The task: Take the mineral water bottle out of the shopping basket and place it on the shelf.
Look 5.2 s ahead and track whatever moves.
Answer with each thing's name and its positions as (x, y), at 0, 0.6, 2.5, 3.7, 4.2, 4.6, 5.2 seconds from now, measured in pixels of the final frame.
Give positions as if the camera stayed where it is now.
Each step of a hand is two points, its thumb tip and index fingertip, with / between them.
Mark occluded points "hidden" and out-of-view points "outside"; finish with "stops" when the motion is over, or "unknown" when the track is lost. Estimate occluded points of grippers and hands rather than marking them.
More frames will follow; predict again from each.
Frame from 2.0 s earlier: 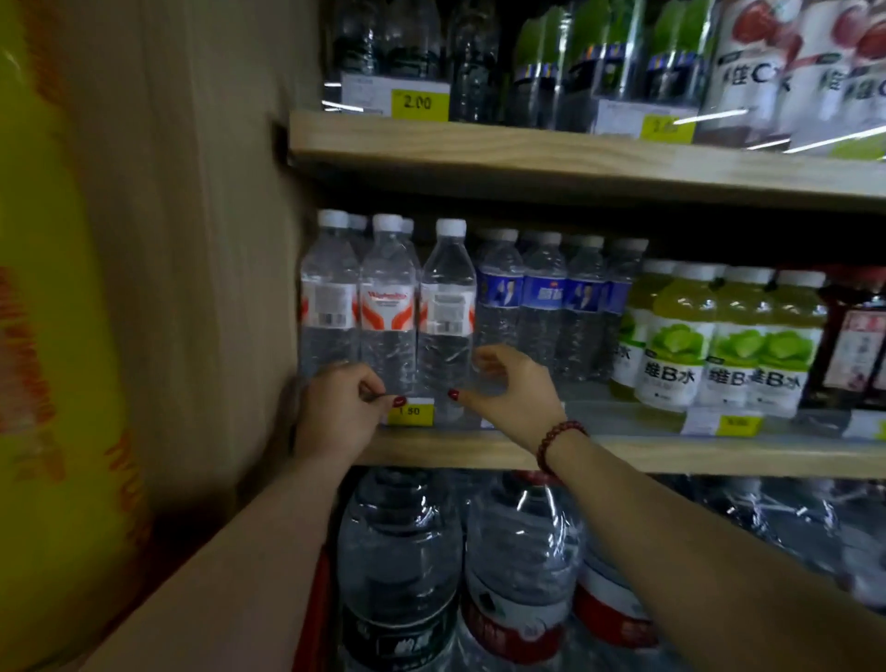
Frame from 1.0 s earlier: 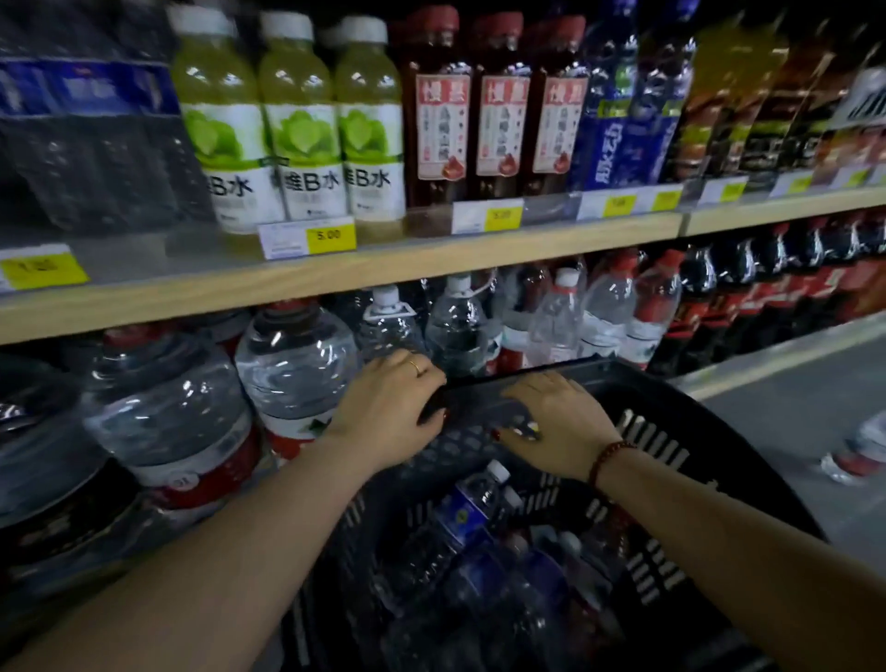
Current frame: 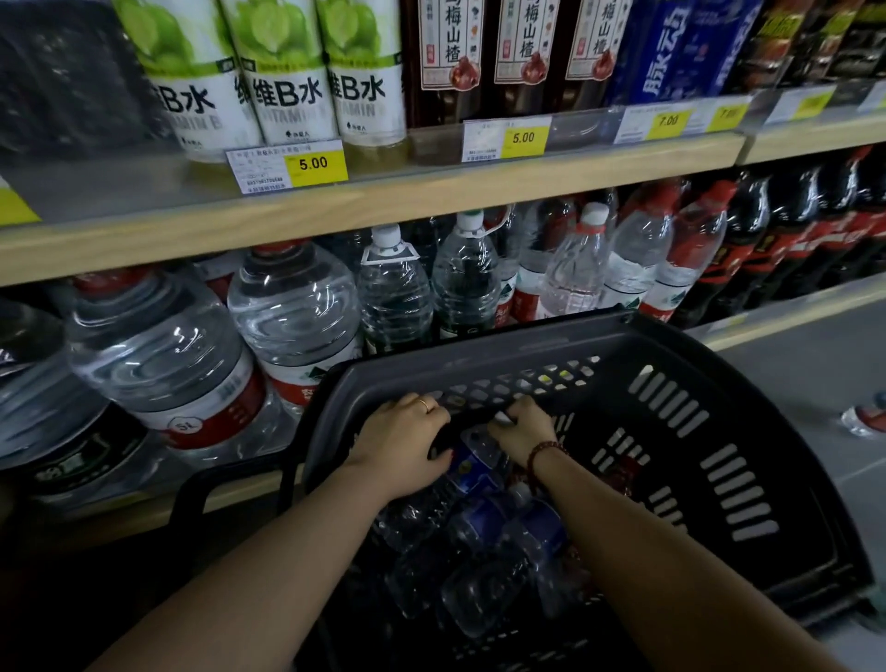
clear water bottle with blue label and white cap: (454, 481) (450, 453) (429, 438) outside outside outside outside
clear water bottle with blue label and white cap: (509, 558) (509, 558) (508, 530) outside outside outside outside
left hand: (456, 442)/(453, 409) (486, 457)/(476, 405) (476, 396)/(470, 401) outside unknown
right hand: (489, 424)/(506, 419) (481, 395)/(481, 369) (496, 478)/(520, 461) outside outside outside outside

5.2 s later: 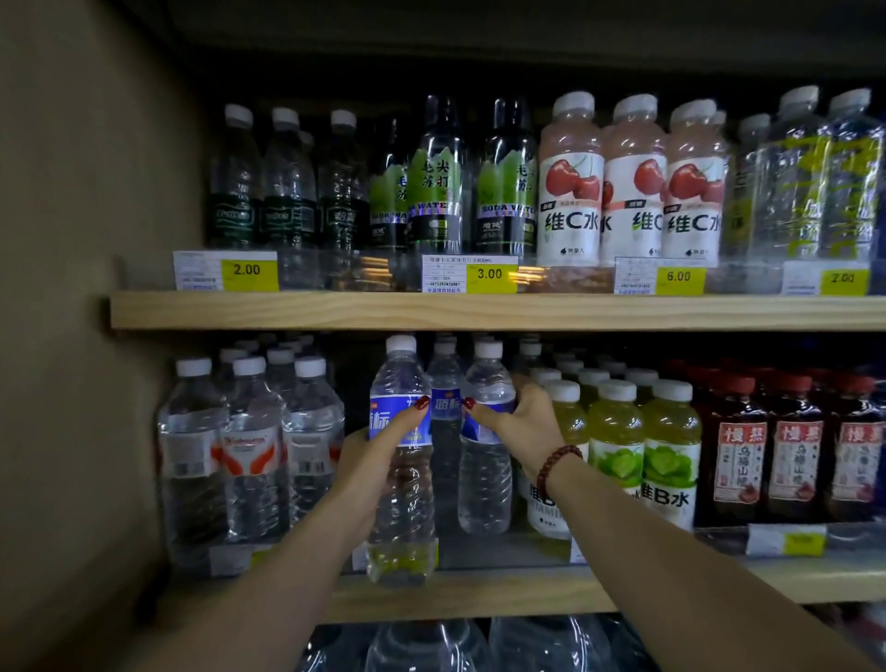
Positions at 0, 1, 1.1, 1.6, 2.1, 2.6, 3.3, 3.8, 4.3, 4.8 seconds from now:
clear water bottle with blue label and white cap: (401, 463) (383, 474) (381, 479) (369, 500) (377, 473) (398, 422) (440, 432) (440, 431) (443, 432) (472, 449)
left hand: (426, 401)/(418, 411) (413, 428)/(410, 440) (410, 436)/(408, 446) (396, 444)/(401, 452) (406, 415)/(389, 418) (420, 374)/(403, 388) (464, 429)/(446, 410) (456, 479)/(438, 449) (454, 474)/(439, 456) (663, 572)/(640, 532)
right hand: (465, 404)/(483, 382) (465, 468)/(483, 466) (463, 462)/(482, 467) (468, 460)/(490, 468) (474, 512)/(486, 503) (479, 549)/(496, 557) (482, 540)/(497, 555) (481, 542)/(497, 558) (483, 548)/(496, 553) outside/(690, 659)

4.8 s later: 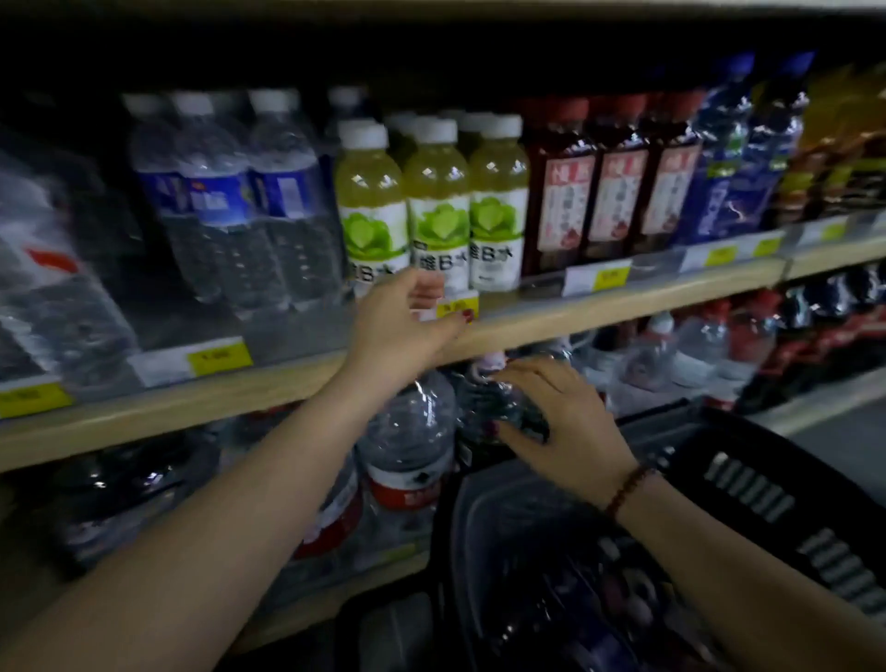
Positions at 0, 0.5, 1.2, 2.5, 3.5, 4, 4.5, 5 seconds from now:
clear water bottle with blue label and white cap: hidden (547, 599) (547, 599) (552, 603) (626, 495) (411, 395) (102, 314) (114, 270)
clear water bottle with blue label and white cap: hidden (586, 667) (586, 667) (588, 652) (735, 510) (548, 359) (198, 242) (212, 145)
left hand: (465, 313)/(447, 282) (625, 455)/(607, 427) (583, 513)/(569, 497) (564, 614)/(554, 570) (665, 513)/(640, 463) (450, 406)/(421, 340) (100, 298)/(102, 265) (114, 260)/(108, 230)
right hand: (494, 422)/(490, 380) (647, 509)/(644, 463) (663, 586)/(686, 569) (577, 616)/(625, 640) (712, 515)/(724, 488) (531, 375)/(535, 336) (207, 284)/(233, 231) (213, 159)/(247, 129)

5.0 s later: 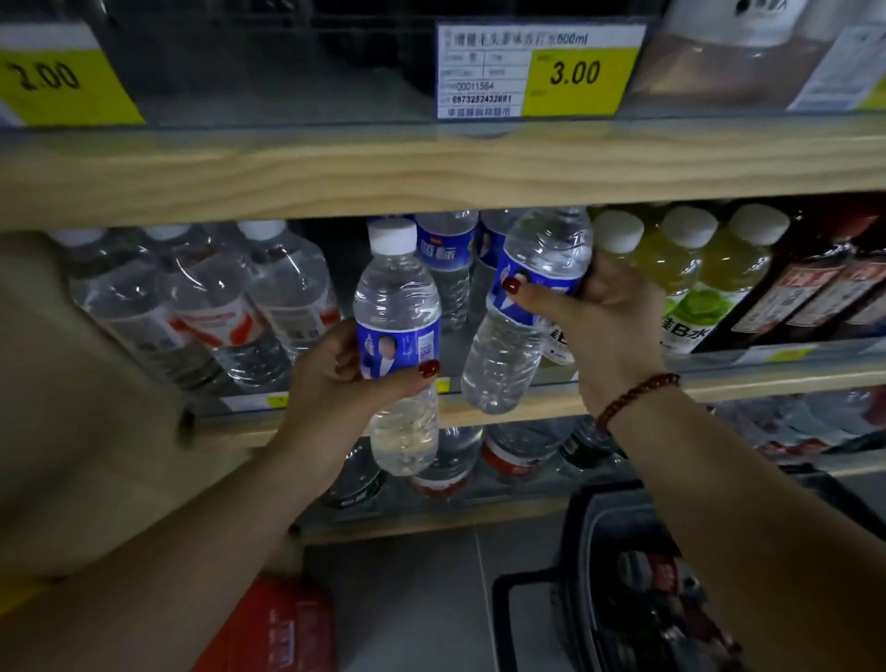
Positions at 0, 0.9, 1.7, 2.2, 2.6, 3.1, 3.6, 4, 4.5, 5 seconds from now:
clear water bottle with blue label and white cap: (399, 351) (403, 307) (408, 294) (426, 275) (451, 289) (449, 298) (457, 293) (469, 298) stops
clear water bottle with blue label and white cap: (527, 301) (503, 291) (520, 290) stops
left hand: (431, 381)/(405, 326) (430, 323)/(405, 277) (439, 300)/(411, 263) (449, 276)/(421, 239) (479, 308)/(438, 263) (464, 360)/(430, 322) (469, 356)/(439, 319) (490, 400)/(455, 349) (773, 640)/(744, 564) (799, 663)/(762, 593)
right hand: (510, 290)/(534, 249) (466, 302)/(516, 267) (495, 347)/(525, 326) (516, 376)/(537, 361) (523, 373)/(531, 368) (512, 376)/(530, 372) (514, 374)/(535, 375) (560, 473)/(583, 423) outside/(867, 655) outside

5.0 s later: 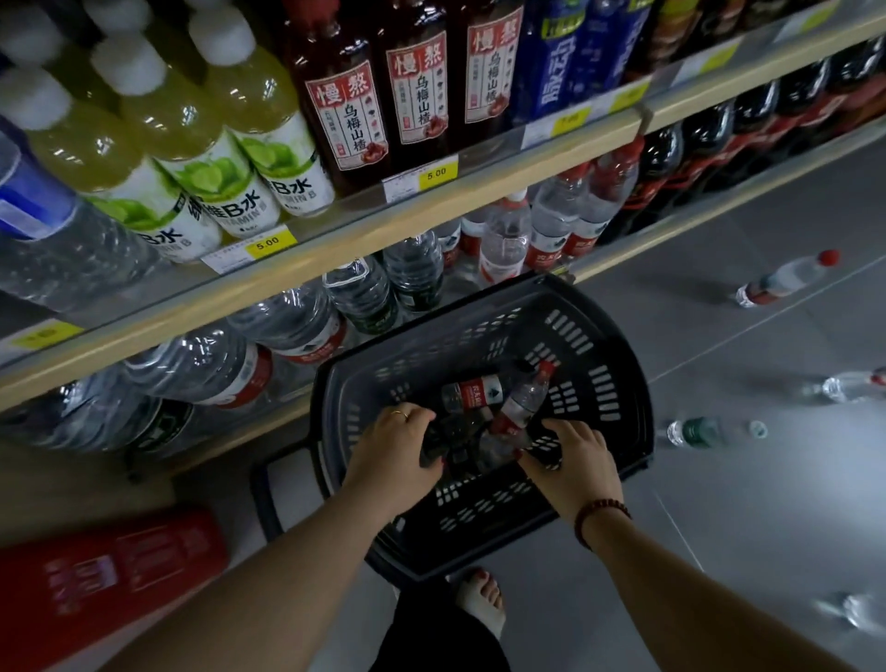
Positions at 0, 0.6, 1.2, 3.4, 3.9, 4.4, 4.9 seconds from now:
water bottle with red cap and red-white label: (516, 412) (516, 412) (513, 413) (436, 449) (442, 468) hidden hidden
water bottle with red cap and red-white label: (480, 392) (480, 392) (480, 392) (497, 388) (584, 351) hidden hidden
left hand: (446, 449)/(436, 404) (471, 450)/(445, 422) (469, 435)/(450, 421) (443, 400)/(440, 409) (444, 363)/(438, 375) unknown
right hand: (520, 447)/(543, 414) (510, 423)/(524, 406) (515, 393)/(519, 402) (499, 366)/(507, 374) (558, 339)/(552, 316) unknown

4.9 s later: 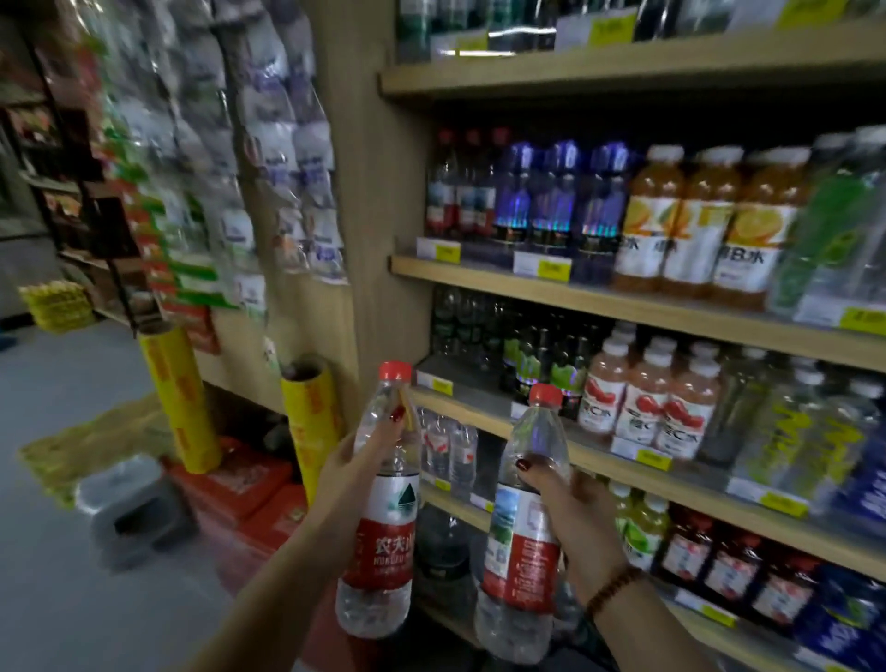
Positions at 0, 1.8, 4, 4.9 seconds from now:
water bottle with red cap and red-white label: (382, 502) hidden (418, 246) (458, 174)
water bottle with red cap and red-white label: (526, 527) hidden (414, 189) (414, 189)

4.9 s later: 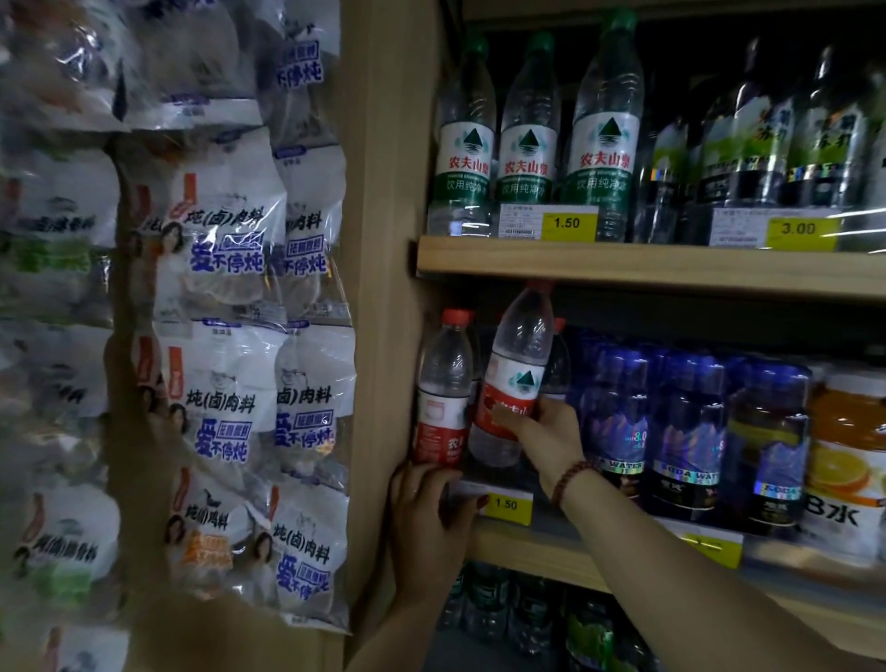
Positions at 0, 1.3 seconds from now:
water bottle with red cap and red-white label: (512, 377) (500, 406)
left hand: (478, 494)/(461, 482) (482, 530)/(480, 490)
right hand: (487, 413)/(499, 396) (524, 511)/(536, 463)

